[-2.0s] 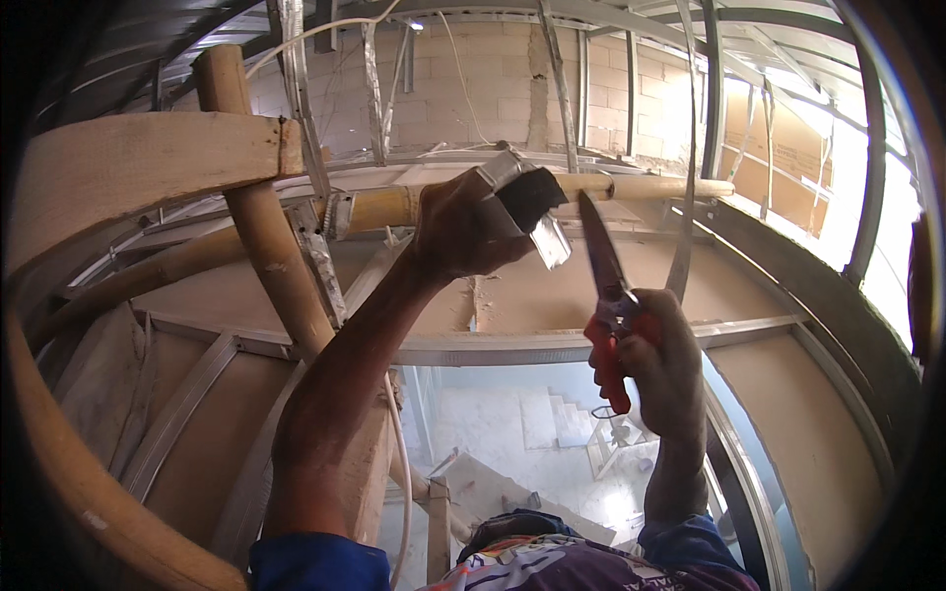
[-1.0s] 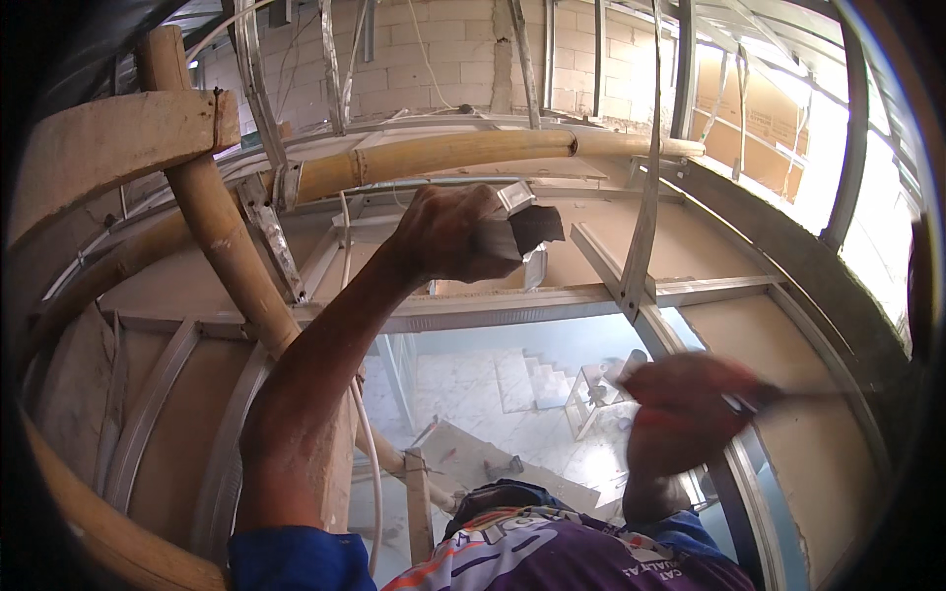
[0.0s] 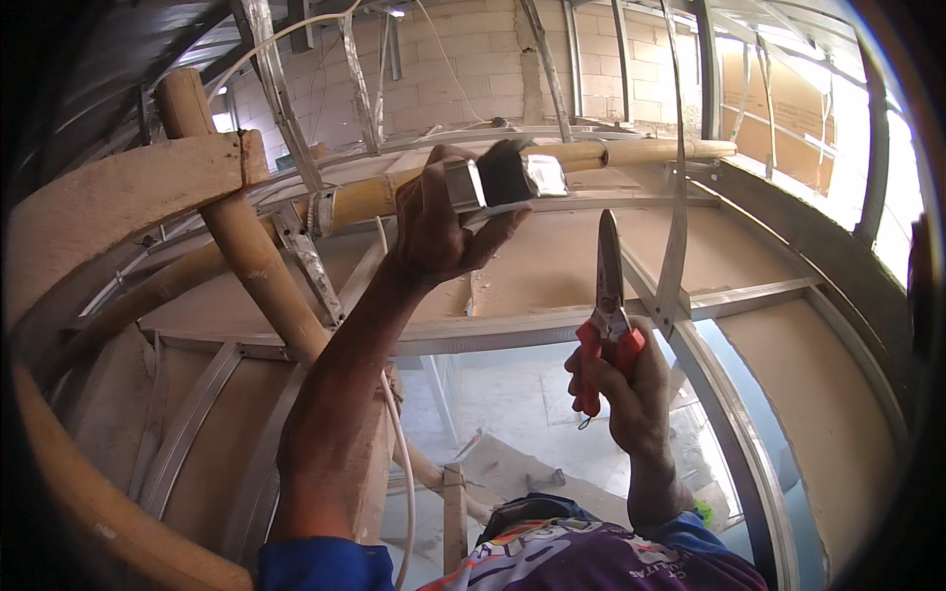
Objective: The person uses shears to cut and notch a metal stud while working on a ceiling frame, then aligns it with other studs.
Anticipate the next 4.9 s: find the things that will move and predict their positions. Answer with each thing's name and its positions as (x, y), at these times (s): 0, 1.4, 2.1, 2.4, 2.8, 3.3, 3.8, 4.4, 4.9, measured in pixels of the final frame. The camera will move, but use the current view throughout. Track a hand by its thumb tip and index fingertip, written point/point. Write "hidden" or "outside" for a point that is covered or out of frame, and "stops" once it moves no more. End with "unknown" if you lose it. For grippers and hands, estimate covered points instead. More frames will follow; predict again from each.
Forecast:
short silver metal stud with notched ends: (500, 177) (492, 226) (503, 233) (514, 239) (507, 226) (504, 202) (478, 178) (465, 175) (469, 181)
red-handled metal shears: (610, 318) (605, 321) (572, 293) (568, 296) (573, 280) (591, 260) (638, 279) (549, 297) (492, 257)
left hand: (523, 209)/(479, 170) (504, 223)/(481, 196) (524, 243)/(490, 217) (536, 253)/(509, 222) (516, 245)/(498, 207) (502, 231)/(508, 190) (496, 218)/(499, 174) (480, 211)/(458, 164) (469, 216)/(462, 163)
right hand: (594, 356)/(591, 339) (608, 357)/(601, 335) (576, 330)/(596, 296) (579, 339)/(593, 305) (579, 304)/(595, 290) (596, 282)/(607, 267) (614, 308)/(629, 293) (523, 349)/(526, 326) (473, 297)/(487, 280)

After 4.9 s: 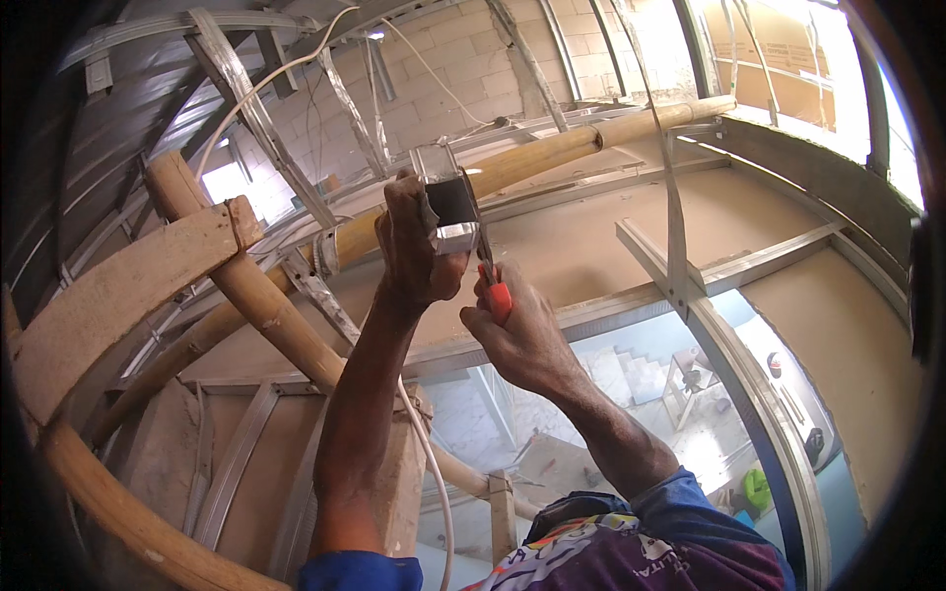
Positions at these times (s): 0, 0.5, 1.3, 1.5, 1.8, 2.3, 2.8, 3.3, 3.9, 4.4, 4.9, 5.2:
short silver metal stud with notched ends: (446, 201) (465, 203) (516, 193) (576, 142) (558, 150) (505, 215) (531, 322) (546, 333) (520, 297) (501, 282) (511, 280) (509, 284)
red-handled metal shears: (488, 269) (535, 245) (642, 324) (597, 268) (545, 198) (555, 101) (608, 198) (590, 236) (508, 237) (497, 237) (499, 231) (503, 232)
left hand: (454, 235)/(435, 185) (491, 227)/(454, 189) (526, 231)/(504, 177) (586, 180)/(567, 122) (649, 90)/(635, 19) (513, 104)/(496, 40) (534, 310)/(514, 256) (556, 344)/(531, 301) (532, 291)/(499, 283) (504, 273)/(492, 276) (515, 267)/(497, 265) (514, 269)/(490, 258)
right hand: (474, 312)/(488, 292) (545, 264)/(560, 247) (604, 356)/(610, 357) (537, 290)/(551, 283) (486, 209)/(514, 194) (493, 108)/(501, 126) (571, 197)/(568, 207) (561, 240)/(566, 243) (484, 247)/(499, 252) (477, 244)/(488, 243) stops

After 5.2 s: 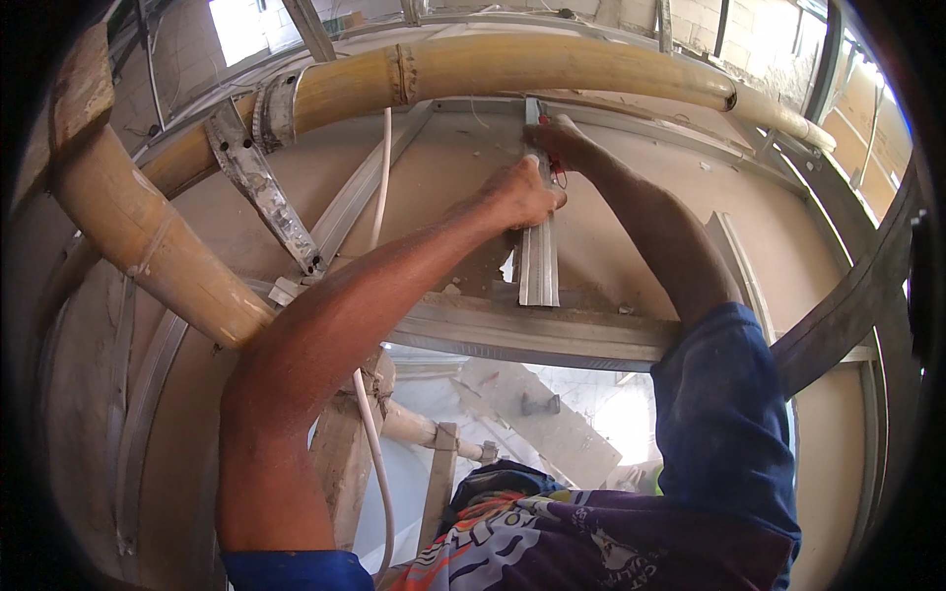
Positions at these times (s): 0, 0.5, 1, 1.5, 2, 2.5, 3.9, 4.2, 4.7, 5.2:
short silver metal stud with notched ends: (538, 210) (529, 211) (506, 226) (496, 232) (496, 235) (509, 227) (496, 208) (497, 211) (501, 206) (513, 203)
red-handled metal shears: (550, 137) (544, 135) (538, 136) (537, 141) (537, 144) (541, 140) (580, 140) (587, 139) (600, 152) (589, 156)
left hand: (561, 203)/(528, 168) (556, 201)/(519, 167) (541, 204)/(508, 172) (541, 201)/(505, 168) (544, 200)/(510, 168) (547, 204)/(505, 178) (521, 201)/(482, 177) (521, 198)/(481, 172) (531, 190)/(496, 185) (548, 183)/(513, 182)
right hand: (519, 136)/(534, 141) (517, 137)/(525, 140) (508, 135)/(517, 139) (510, 135)/(519, 140) (508, 132)/(517, 137) (512, 133)/(520, 138) (565, 128)/(565, 125) (571, 124)/(570, 123) (577, 142)/(579, 137) (579, 163)/(570, 143)

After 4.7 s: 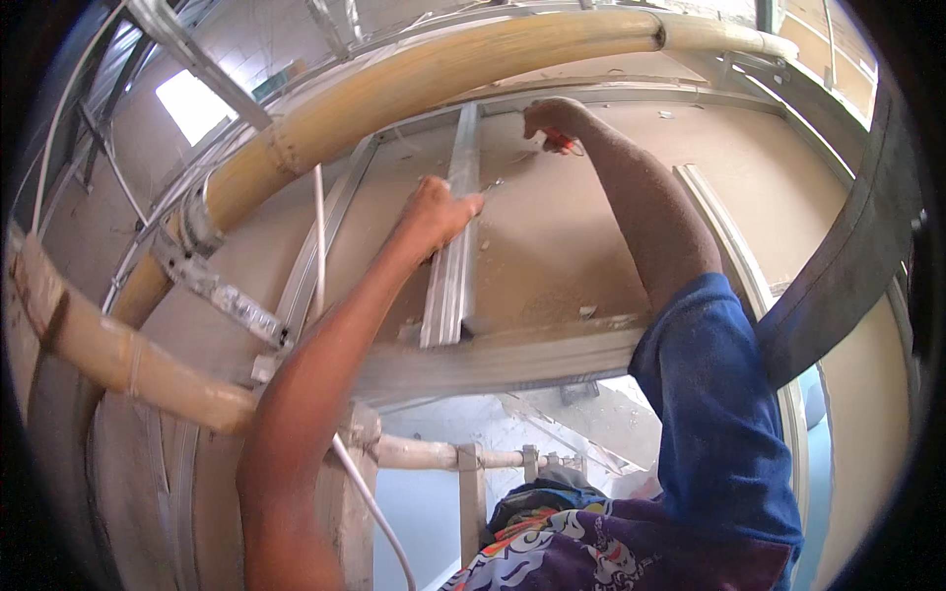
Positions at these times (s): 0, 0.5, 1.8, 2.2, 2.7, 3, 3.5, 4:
short silver metal stud with notched ends: (457, 226) (468, 220) (493, 206) (490, 200) (462, 95) (485, 91) (459, 104) (392, 128)
red-handled metal shears: (556, 136) (542, 145) (657, 403) (595, 420) (555, 485) (743, 476) (663, 322) (665, 375)
left hand: (481, 202)/(449, 205) (494, 191)/(464, 198) (501, 173)/(496, 185) (456, 141)/(484, 155) (409, 119)/(460, 99) (446, 125)/(461, 96) (489, 150)/(479, 125) (453, 154)/(427, 116)
right hand: (529, 133)/(531, 126) (533, 155)/(522, 136) (618, 435)/(630, 406) (578, 457)/(576, 429) (562, 507)/(570, 496) (651, 447)/(623, 443) (623, 353)/(635, 323) (611, 452)/(585, 404)

